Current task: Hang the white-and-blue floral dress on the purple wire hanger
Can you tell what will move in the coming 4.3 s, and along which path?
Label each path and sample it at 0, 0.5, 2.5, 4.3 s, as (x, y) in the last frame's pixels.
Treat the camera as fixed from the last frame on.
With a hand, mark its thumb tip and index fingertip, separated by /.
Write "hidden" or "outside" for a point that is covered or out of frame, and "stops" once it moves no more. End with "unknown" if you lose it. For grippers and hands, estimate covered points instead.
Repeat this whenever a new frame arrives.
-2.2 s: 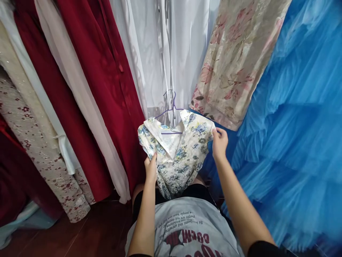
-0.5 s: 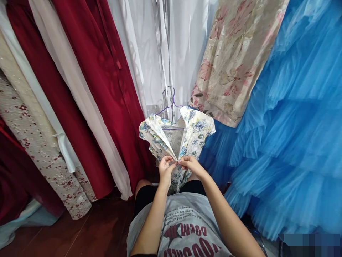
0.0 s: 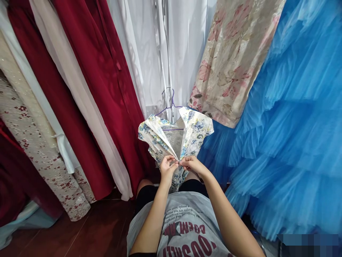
white-and-blue floral dress: (176, 146) (177, 146) (181, 148) (194, 174)
left hand: (179, 164)/(173, 158) (180, 163)/(174, 161) (139, 126)/(141, 126) (175, 177)/(172, 179)
right hand: (180, 163)/(181, 167) (179, 162)/(182, 166) (173, 134)/(176, 137) (201, 145)/(199, 153)

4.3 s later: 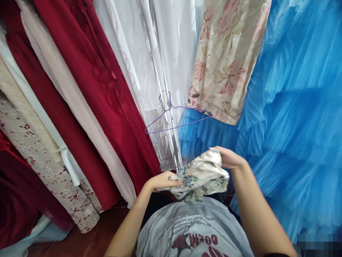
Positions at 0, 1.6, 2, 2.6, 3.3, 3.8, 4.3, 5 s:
white-and-blue floral dress: (199, 177) (180, 148) (178, 154) (179, 143) (171, 145) (165, 146) (168, 157) (172, 156)
purple wire hanger: (173, 114) (173, 114) (169, 109) (178, 95) (167, 97) (159, 99) (160, 117) (160, 117)
left hand: (179, 181)/(177, 184) (150, 117)/(146, 117) (150, 119)/(149, 122) (145, 117)/(139, 102) unknown
right hand: (202, 146)/(201, 155) (197, 115)/(198, 120) (196, 114)/(187, 120) (215, 113)/(204, 111) (209, 167)/(182, 148) (252, 159)/(242, 162) (222, 156)/(209, 158) (183, 157)/(183, 164)

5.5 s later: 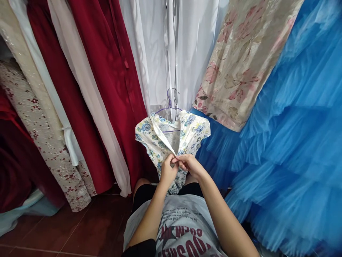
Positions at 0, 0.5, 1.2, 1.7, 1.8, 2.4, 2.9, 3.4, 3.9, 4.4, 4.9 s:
white-and-blue floral dress: (172, 146) (174, 145) (171, 146) (180, 151) (182, 154) (179, 170) (191, 149) (174, 150) (174, 145) (178, 135) (148, 139)
purple wire hanger: (170, 114) (170, 114) (170, 114) (170, 114) (170, 114) (170, 114) (170, 114) (170, 114) (170, 114) (176, 90) (143, 109)
left hand: (177, 162)/(178, 162) (177, 167)/(177, 165) (150, 105)/(152, 106) unknown
right hand: (177, 156)/(176, 161) (175, 116)/(173, 114) (171, 131)/(172, 135) (184, 136)/(185, 142) (191, 140)/(192, 146) (178, 156)/(179, 158) (208, 117)/(209, 117) (186, 118)/(186, 118) (190, 117)/(189, 119) (205, 106)/(203, 110) (186, 121)/(180, 119)

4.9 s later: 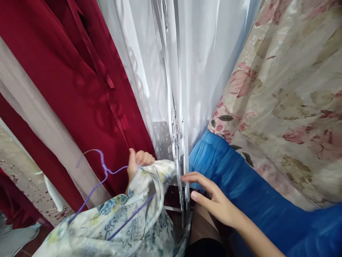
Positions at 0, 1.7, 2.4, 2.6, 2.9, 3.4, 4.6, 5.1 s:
white-and-blue floral dress: (128, 218) (179, 204) (167, 207) (164, 217) (174, 219) (178, 210) (187, 194) outside
purple wire hanger: (110, 182) (185, 156) (179, 159) stops
left hand: (131, 146)/(138, 164) (171, 242)/(169, 233) (166, 247)/(168, 228) (153, 248)/(155, 230) outside outside unknown
right hand: (192, 194)/(182, 181) (232, 234)/(233, 226) (170, 243)/(170, 251) outside outside (180, 213)/(183, 225) (180, 216)/(184, 230) outside/(200, 237)

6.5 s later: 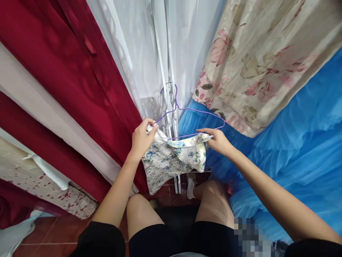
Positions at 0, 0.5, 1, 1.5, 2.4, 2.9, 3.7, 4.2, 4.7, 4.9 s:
white-and-blue floral dress: (172, 157) (185, 153) (182, 155) (174, 153) (194, 176) (181, 168) (165, 159) (166, 159) (170, 156) (170, 156)
purple wire hanger: (178, 117) (178, 117) (173, 114) (173, 112) (169, 147) (169, 136) (170, 119) stops
left hand: (157, 127)/(157, 125) (150, 124)/(151, 122) (147, 136)/(138, 128) (138, 144)/(131, 136) (176, 150)/(171, 141) unknown
right hand: (206, 138)/(198, 131) (222, 132)/(219, 130) unknown

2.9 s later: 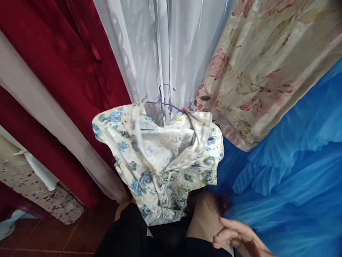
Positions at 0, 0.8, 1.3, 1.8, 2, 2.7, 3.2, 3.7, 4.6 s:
white-and-blue floral dress: (173, 177) (159, 167) (159, 166) (164, 163) (164, 163) (163, 160) (164, 159) (163, 160) (160, 161)
purple wire hanger: (163, 143) (165, 127) stops

